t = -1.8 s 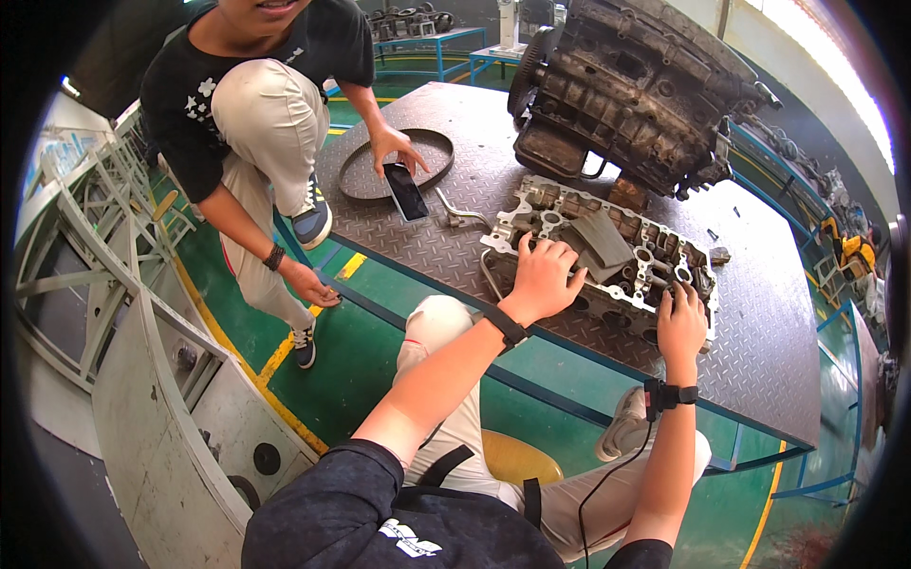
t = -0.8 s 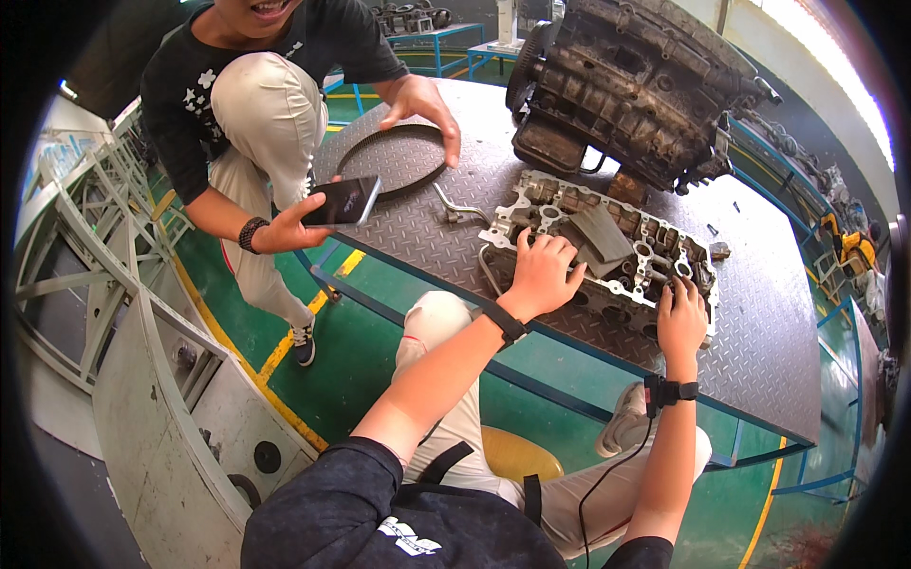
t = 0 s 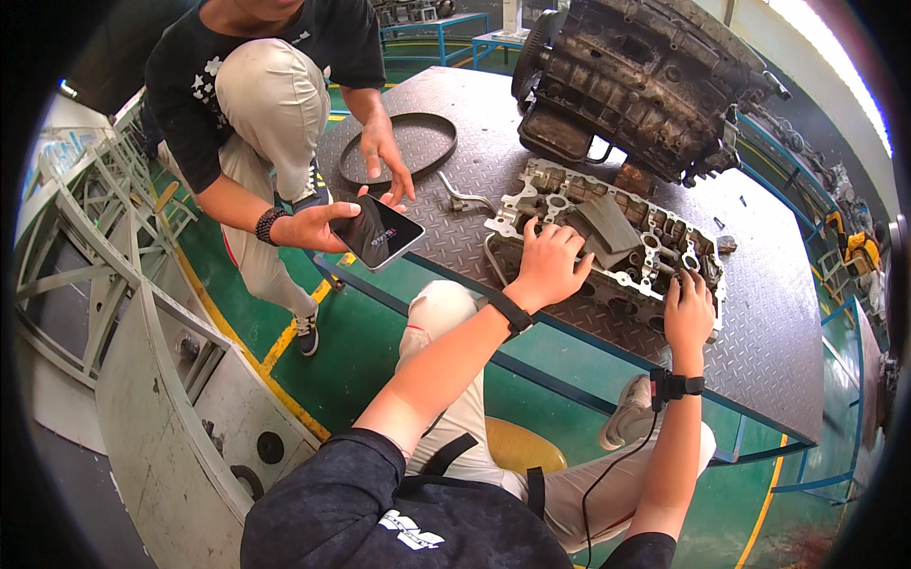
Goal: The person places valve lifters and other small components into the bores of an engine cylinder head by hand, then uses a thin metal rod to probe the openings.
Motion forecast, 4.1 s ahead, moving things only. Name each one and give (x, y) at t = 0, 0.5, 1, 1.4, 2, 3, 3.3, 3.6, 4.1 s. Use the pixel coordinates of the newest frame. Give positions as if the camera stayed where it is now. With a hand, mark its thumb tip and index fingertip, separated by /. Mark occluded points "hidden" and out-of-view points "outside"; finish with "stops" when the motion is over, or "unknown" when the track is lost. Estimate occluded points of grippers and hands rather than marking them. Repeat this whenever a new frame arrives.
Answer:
right hand: (675, 279)/(684, 268) (675, 278)/(684, 269) (675, 279)/(683, 268) (675, 273)/(690, 260) (445, 255)/(486, 250) (417, 206)/(449, 208) (421, 205)/(449, 209) (419, 209)/(448, 209) (443, 205)/(460, 201)

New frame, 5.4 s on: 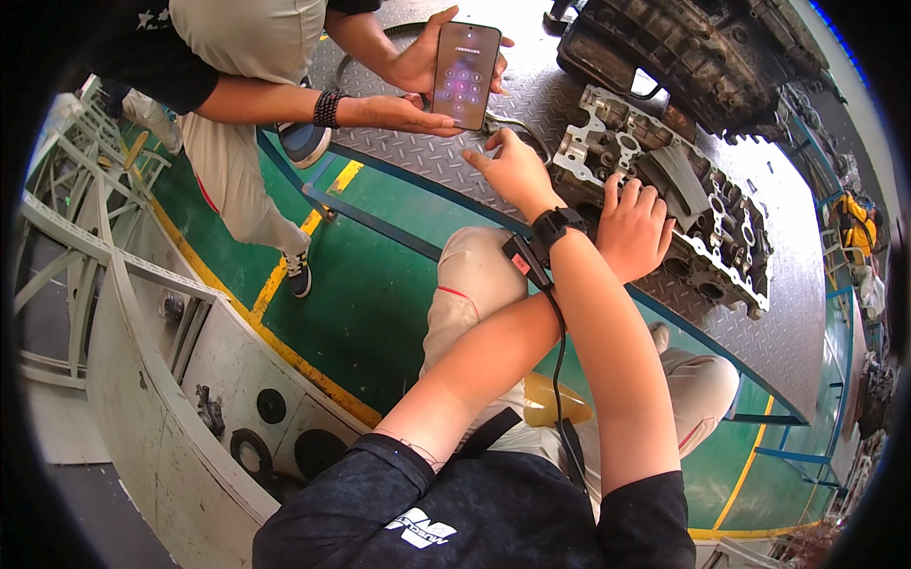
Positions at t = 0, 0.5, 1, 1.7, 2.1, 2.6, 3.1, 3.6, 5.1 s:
right hand: (464, 155)/(493, 146) (466, 154)/(493, 144) (466, 154)/(493, 144) (457, 115)/(486, 131) (459, 118)/(487, 130) (491, 171)/(508, 166) (763, 220)/(763, 215) (735, 235)/(740, 228) (754, 241)/(759, 243)

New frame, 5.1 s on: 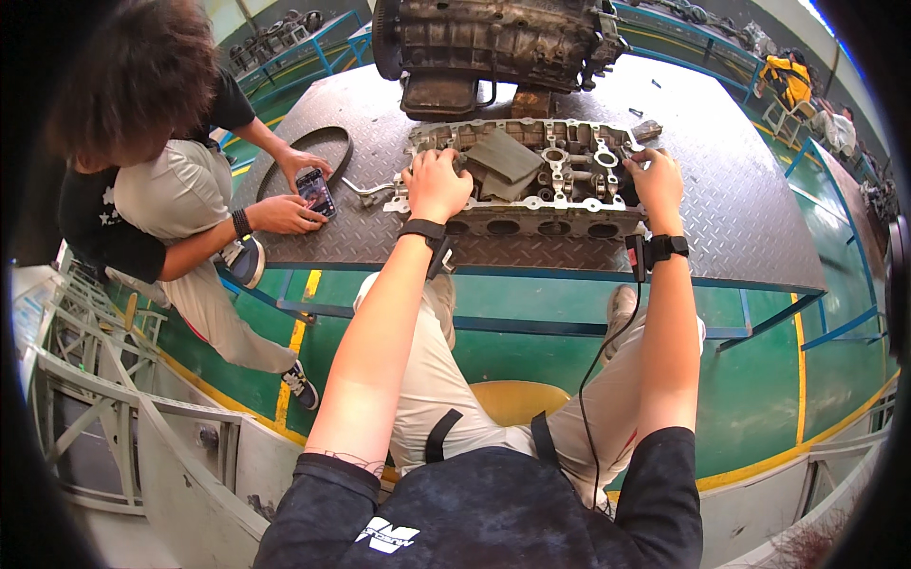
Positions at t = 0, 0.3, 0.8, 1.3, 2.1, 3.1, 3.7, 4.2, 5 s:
right hand: (627, 158)/(635, 156) (624, 157)/(633, 156) (627, 152)/(634, 152) (630, 162)/(635, 155) (624, 166)/(634, 149) (598, 162)/(605, 143) (550, 218)/(550, 203) (543, 223)/(546, 218) (536, 227)/(545, 222)

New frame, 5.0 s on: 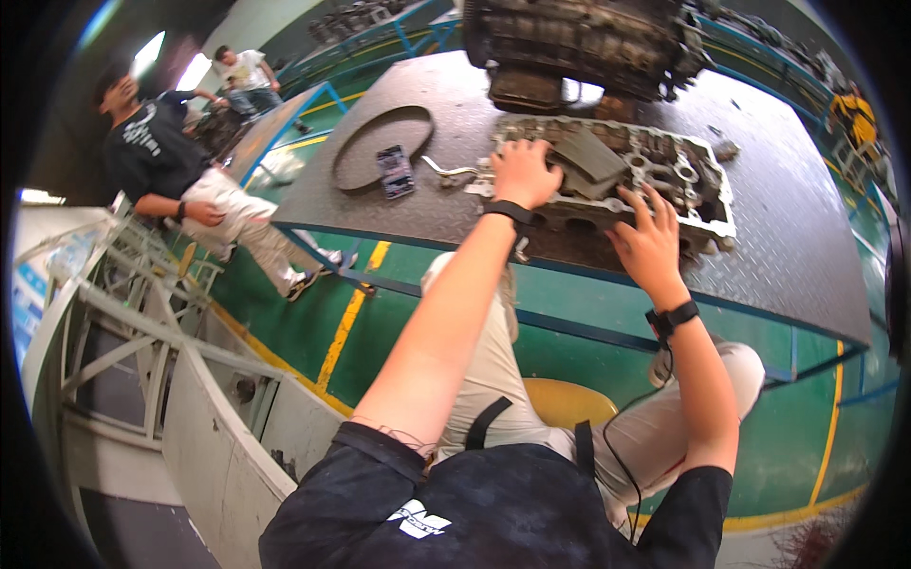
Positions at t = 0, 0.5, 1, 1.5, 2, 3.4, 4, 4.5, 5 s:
right hand: (613, 232)/(622, 228) (601, 248)/(611, 247) (661, 209)/(658, 213) (676, 193)/(670, 198) (688, 193)/(682, 196) (657, 231)/(647, 197) (644, 292)/(639, 297) (700, 190)/(702, 161) (735, 236)/(726, 228)

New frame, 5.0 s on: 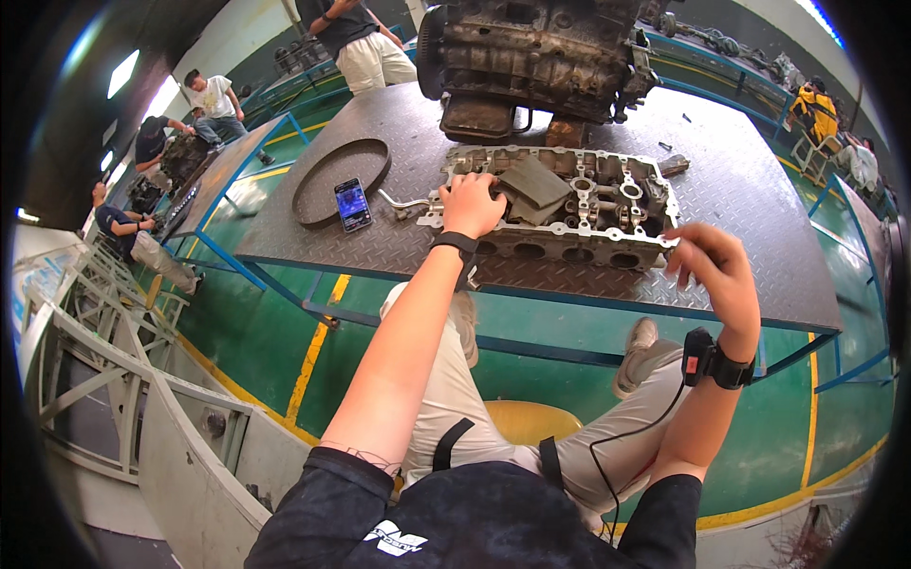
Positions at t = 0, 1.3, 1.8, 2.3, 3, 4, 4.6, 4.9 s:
small metal engine part: hidden hidden (593, 197) (598, 201) (602, 201) (606, 189) (616, 189) (620, 189)
right hand: (677, 246)/(667, 239) (582, 198)/(593, 195) (586, 201)/(592, 195) (593, 201)/(595, 196) (597, 200)/(596, 194) (598, 192)/(600, 181) (596, 188)/(601, 181) (599, 184)/(604, 179)

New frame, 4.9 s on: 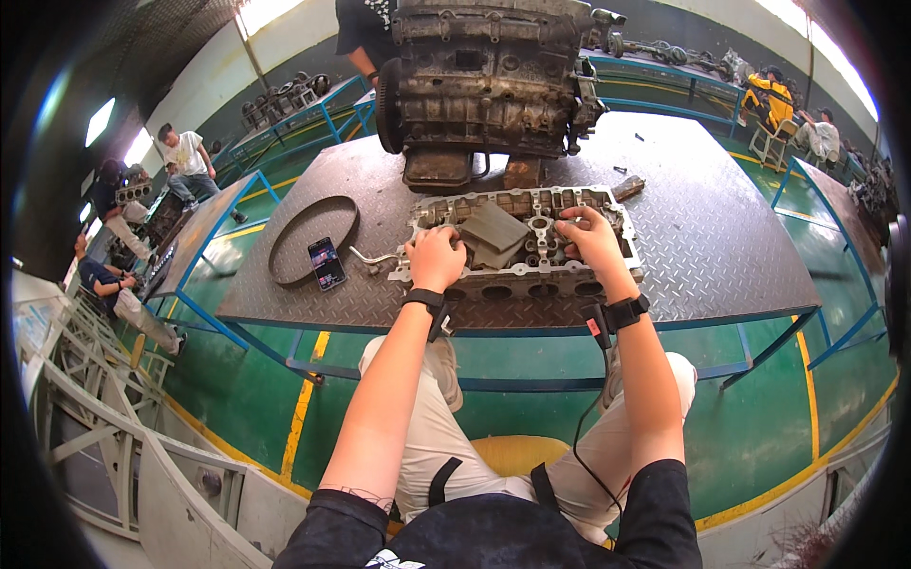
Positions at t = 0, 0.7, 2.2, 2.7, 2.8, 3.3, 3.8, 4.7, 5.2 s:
small metal engine part: (578, 222) (243, 415) (561, 241) (561, 239) (553, 240) (565, 237) (570, 232) stops
right hand: (557, 221)/(562, 215) (316, 435)/(266, 414) (551, 239)/(555, 235) (547, 236)/(550, 234) (542, 239)/(546, 237) (552, 235)/(554, 229) (555, 228)/(557, 222) (552, 227)/(554, 223) (560, 225)/(560, 221)

